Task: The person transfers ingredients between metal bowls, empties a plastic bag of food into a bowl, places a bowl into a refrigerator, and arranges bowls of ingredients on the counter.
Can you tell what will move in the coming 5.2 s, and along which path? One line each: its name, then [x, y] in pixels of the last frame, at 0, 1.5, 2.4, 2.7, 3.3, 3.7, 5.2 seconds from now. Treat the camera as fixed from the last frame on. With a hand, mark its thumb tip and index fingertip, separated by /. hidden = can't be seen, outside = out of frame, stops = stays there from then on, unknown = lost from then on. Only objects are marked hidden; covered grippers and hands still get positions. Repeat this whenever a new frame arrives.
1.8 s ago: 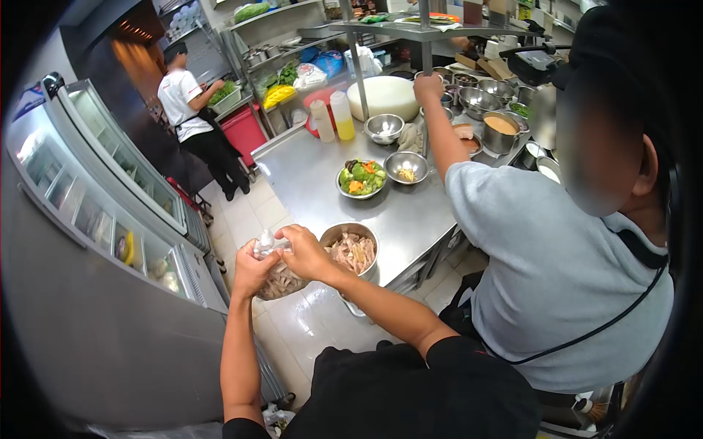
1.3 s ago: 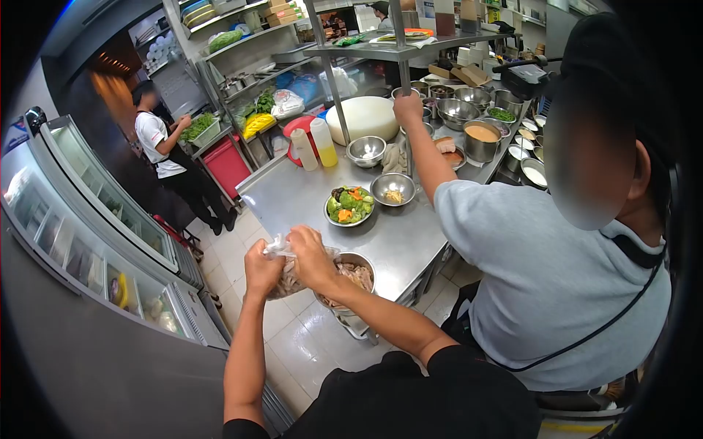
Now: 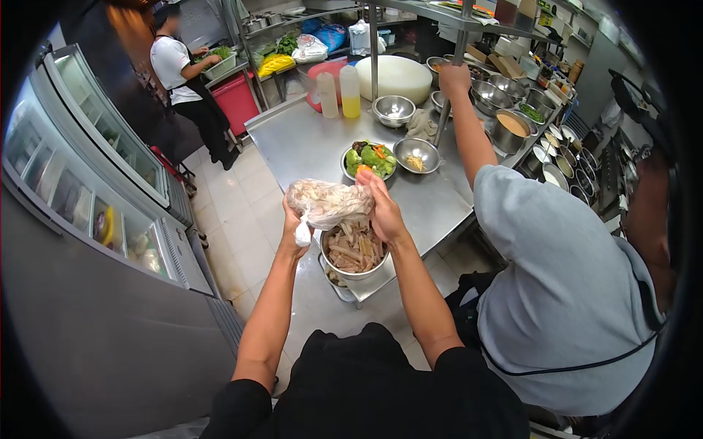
clear plastic bag of meat strips: [330, 204] [331, 215] [340, 216] [335, 215] [346, 221] [348, 220] [339, 209]
left hand: [317, 207]/[297, 184] [335, 229]/[303, 196] [348, 224]/[317, 192] [341, 217]/[312, 192] [363, 241]/[331, 200] [352, 232]/[326, 200] [338, 222]/[316, 191]
right hand: [374, 182]/[363, 171] [377, 200]/[374, 208] [366, 194]/[361, 201] [359, 217]/[352, 213] [370, 201]/[362, 206] [381, 199]/[372, 202] [387, 196]/[380, 204]

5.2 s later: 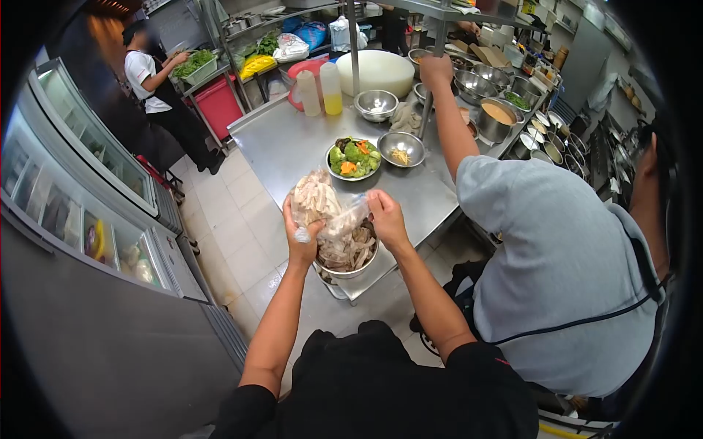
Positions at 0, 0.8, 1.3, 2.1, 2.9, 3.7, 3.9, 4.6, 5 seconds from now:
clear plastic bag of meat strips: [323, 209] [311, 213] [309, 213] [337, 215] [339, 228] [329, 231] [328, 234] [325, 216] [324, 215]
left hand: [322, 222]/[298, 191] [305, 222]/[290, 206] [303, 222]/[294, 207] [331, 219]/[320, 193] [315, 213]/[313, 205] [312, 212]/[313, 199] [319, 216]/[314, 196] [318, 209]/[301, 192] [330, 228]/[302, 193]
right hand: [371, 193]/[364, 201] [327, 253]/[347, 216] [334, 249]/[343, 231] [366, 196]/[356, 198] [340, 195]/[339, 199] [299, 173]/[308, 176] [295, 173]/[303, 177] [329, 235]/[336, 195] [332, 218]/[334, 203]

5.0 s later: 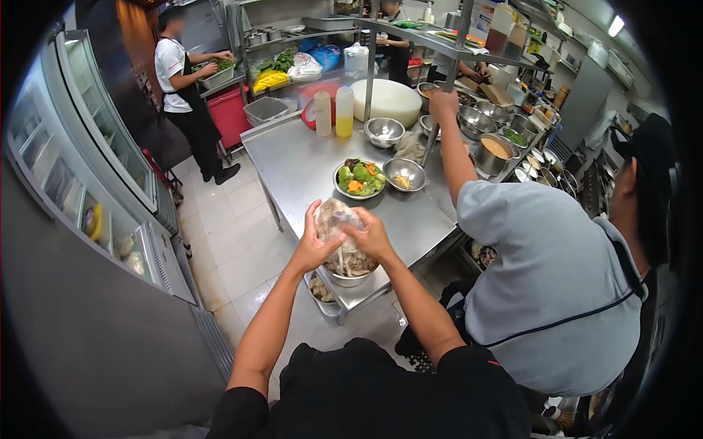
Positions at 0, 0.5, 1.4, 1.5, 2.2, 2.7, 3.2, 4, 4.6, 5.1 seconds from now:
clear plastic bag of meat strips: [335, 223] [349, 233] [351, 239] [350, 237] [347, 217] [357, 226] [340, 222] [332, 224] [338, 232] [331, 214]
left hand: [341, 235]/[317, 200] [352, 245]/[340, 219] [352, 250]/[340, 219] [352, 248]/[338, 218] [343, 226]/[337, 212] [351, 236]/[352, 228] [321, 219]/[331, 217] [324, 222]/[330, 221] [325, 234]/[334, 230] [333, 232]/[321, 217]
right hand: [342, 227]/[344, 214] [355, 240]/[361, 224] [368, 233]/[365, 220] [368, 228]/[365, 218] [349, 178]/[339, 188] [367, 235]/[368, 219] [352, 232]/[353, 204] [345, 210]/[342, 205] [364, 237]/[365, 218] [348, 214]/[345, 217]

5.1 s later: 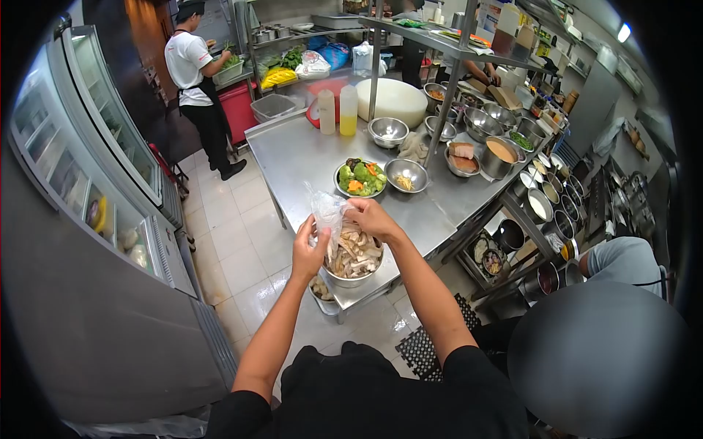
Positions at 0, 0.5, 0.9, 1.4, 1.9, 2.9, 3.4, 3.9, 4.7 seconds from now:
clear plastic bag of meat strips: [327, 214] [319, 214] [321, 211] [320, 204] [324, 200] [326, 201] [317, 210] [326, 206] [320, 202]
left hand: [328, 231]/[317, 216] [313, 241]/[309, 236] [317, 232]/[317, 229] [316, 224]/[314, 218] [321, 222]/[309, 213] [321, 218]/[330, 217] [311, 220]/[332, 217] [321, 226]/[328, 227] [317, 219]/[325, 213]
right hand: [344, 214]/[341, 217] [330, 212]/[331, 214] [333, 207]/[328, 207] [335, 197]/[327, 205] [336, 204]/[332, 205] [342, 207]/[338, 209] [337, 222]/[338, 210] [344, 207]/[340, 205] [352, 202]/[363, 193]

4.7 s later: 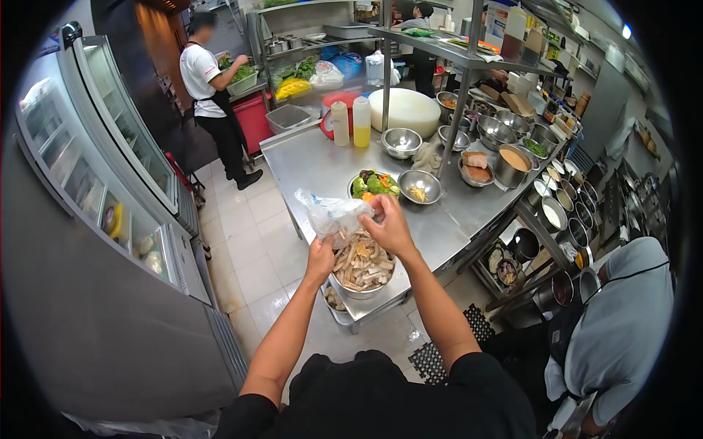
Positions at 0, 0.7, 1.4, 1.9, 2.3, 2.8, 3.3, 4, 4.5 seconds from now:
clear plastic bag of meat strips: [332, 215] [332, 207] [307, 210] [254, 421] hidden hidden hidden hidden hidden
left hand: [329, 232]/[338, 226] [332, 225]/[339, 219] [289, 226]/[297, 220] [238, 436]/[242, 434] [273, 365]/[248, 353] [381, 290]/[347, 238] [376, 293]/[346, 240] [384, 290]/[357, 238] [374, 279]/[358, 239]
right hand: [363, 215]/[374, 206] [351, 227]/[351, 218] [387, 242]/[385, 235] [383, 230]/[374, 231] [387, 236]/[380, 230] [355, 255]/[351, 240] [368, 257]/[362, 236] [386, 238]/[378, 230] [357, 268]/[360, 242]

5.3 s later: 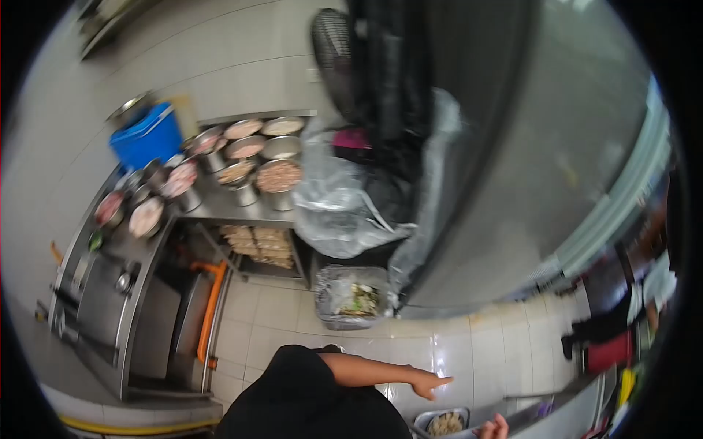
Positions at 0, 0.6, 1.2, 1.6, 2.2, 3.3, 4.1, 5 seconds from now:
shallow steel bowl of meat strips: [235, 173] [235, 173] [230, 171] [222, 151] [459, 397] outside outside [576, 367]
left hand: [431, 400]/[452, 378] [210, 204]/[213, 208] [216, 170]/[218, 177] [203, 148]/[204, 154] [463, 368]/[456, 369] outside [549, 433]/[537, 430] [529, 273]/[527, 267]
right hand: [479, 421]/[486, 412] [242, 284]/[250, 277] [249, 284]/[258, 279] [278, 265]/[283, 265] [500, 414]/[504, 403] outside outside [582, 377]/[583, 374]

